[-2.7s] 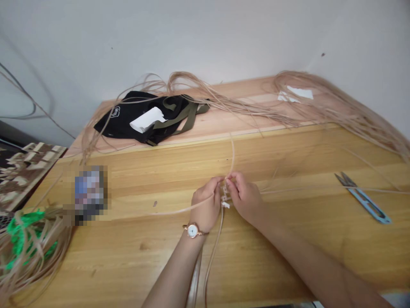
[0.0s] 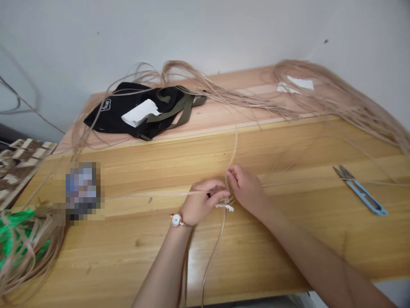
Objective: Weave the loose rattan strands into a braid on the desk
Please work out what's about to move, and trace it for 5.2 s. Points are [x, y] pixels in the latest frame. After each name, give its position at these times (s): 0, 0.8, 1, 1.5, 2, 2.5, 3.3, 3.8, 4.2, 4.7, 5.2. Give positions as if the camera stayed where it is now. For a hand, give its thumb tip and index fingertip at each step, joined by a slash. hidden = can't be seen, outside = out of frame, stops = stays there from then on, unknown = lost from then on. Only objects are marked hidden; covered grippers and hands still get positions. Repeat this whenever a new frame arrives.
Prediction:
partly woven rattan braid: [227, 199] [226, 194] [226, 193] [228, 191] stops
left hand: [229, 194]/[226, 190] [231, 204]/[227, 190] [231, 202]/[228, 189] [228, 198]/[226, 188] [223, 194]/[221, 200] [223, 196]/[224, 203] [228, 180]/[226, 186] [228, 183]/[225, 195] [239, 195]/[231, 193] [238, 195]/[230, 198] [236, 192]/[224, 186]
right hand: [228, 173]/[228, 173] [228, 174]/[227, 174] [228, 174]/[226, 174] [231, 169]/[229, 169] [232, 168]/[230, 169] [233, 168]/[230, 168] [238, 168]/[234, 168] [236, 169]/[233, 167] [237, 168]/[233, 168] [235, 169]/[235, 176] [235, 168]/[233, 172]

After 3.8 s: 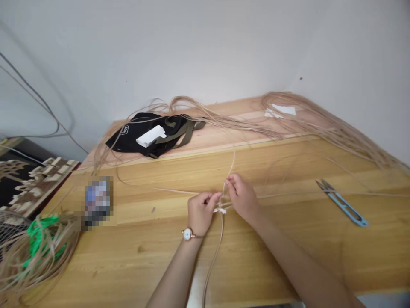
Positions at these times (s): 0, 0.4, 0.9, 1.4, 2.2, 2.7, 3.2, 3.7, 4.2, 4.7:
left hand: [220, 194]/[218, 205] [229, 204]/[223, 204] [228, 204]/[223, 208] [226, 201]/[217, 197] [227, 201]/[223, 200] [226, 199]/[225, 201] [225, 198]/[223, 208] [228, 201]/[225, 209] [228, 201]/[225, 209] [224, 197]/[221, 211]
right hand: [227, 181]/[226, 181] [228, 181]/[226, 181] [226, 182]/[226, 188] [224, 180]/[224, 184] [223, 182]/[223, 185] [224, 182]/[224, 186] [223, 185]/[223, 190] [221, 182]/[222, 188] [221, 180]/[220, 182] [223, 180]/[222, 181]

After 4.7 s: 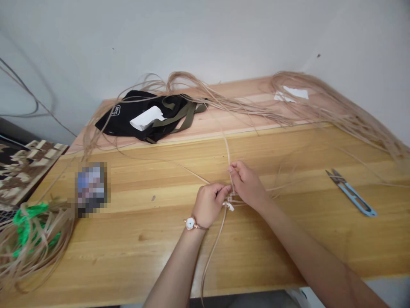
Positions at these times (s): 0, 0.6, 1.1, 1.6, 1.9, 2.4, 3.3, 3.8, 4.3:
partly woven rattan braid: [230, 198] [228, 199] [227, 199] [222, 197] [222, 195] [223, 194] [228, 196] [226, 195] [225, 194]
left hand: [230, 187]/[227, 200] [227, 185]/[222, 198] [221, 182]/[217, 197] [216, 179]/[214, 195] [215, 178]/[214, 196] [216, 178]/[212, 196] [226, 183]/[218, 197] [221, 181]/[215, 195] [220, 181]/[215, 195]
right hand: [230, 168]/[228, 170] [229, 171]/[228, 171] [229, 173]/[228, 172] [231, 171]/[230, 174] [228, 173]/[228, 173] [229, 173]/[229, 173] [228, 169]/[226, 182] [224, 175]/[225, 183] [224, 173]/[221, 180]

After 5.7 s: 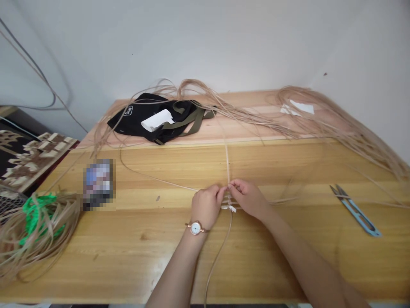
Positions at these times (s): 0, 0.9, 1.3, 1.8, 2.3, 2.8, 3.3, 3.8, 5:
left hand: [224, 188]/[219, 199] [225, 188]/[221, 194] [230, 206]/[227, 192] [228, 210]/[227, 198] [226, 209]/[227, 203] [227, 208]/[228, 202] [228, 208]/[225, 202] [230, 221]/[232, 214] [211, 209]/[215, 205]
right hand: [229, 186]/[228, 194] [229, 184]/[228, 192] [227, 184]/[230, 193] [226, 185]/[229, 193] [226, 187]/[229, 194] [229, 189]/[232, 196] [237, 212]/[230, 211] [237, 211]/[231, 208] [225, 203]/[225, 194]

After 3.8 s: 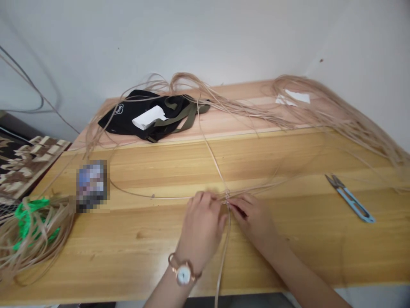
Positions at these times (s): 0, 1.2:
partly woven rattan braid: [227, 199] [217, 193]
left hand: [225, 215]/[226, 208] [205, 205]/[209, 200]
right hand: [232, 205]/[226, 203] [219, 197]/[219, 189]

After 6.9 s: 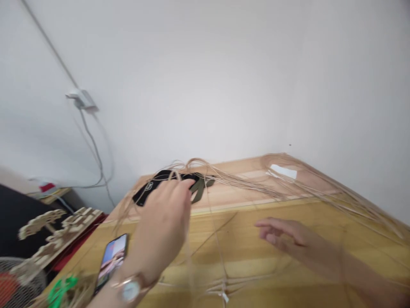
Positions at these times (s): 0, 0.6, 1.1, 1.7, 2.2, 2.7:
single long rattan strand: [186, 201] [182, 187] [199, 211] [166, 154] [153, 85] [199, 65]
left hand: [188, 198]/[195, 188] [167, 181]/[171, 183] [150, 227]/[150, 225] [123, 173]/[124, 186] [104, 116]/[108, 139] unknown
right hand: [270, 237]/[257, 227] [235, 238]/[237, 251] [282, 193]/[282, 205] [256, 197]/[261, 206] [230, 193]/[221, 177] [220, 180]/[204, 172]

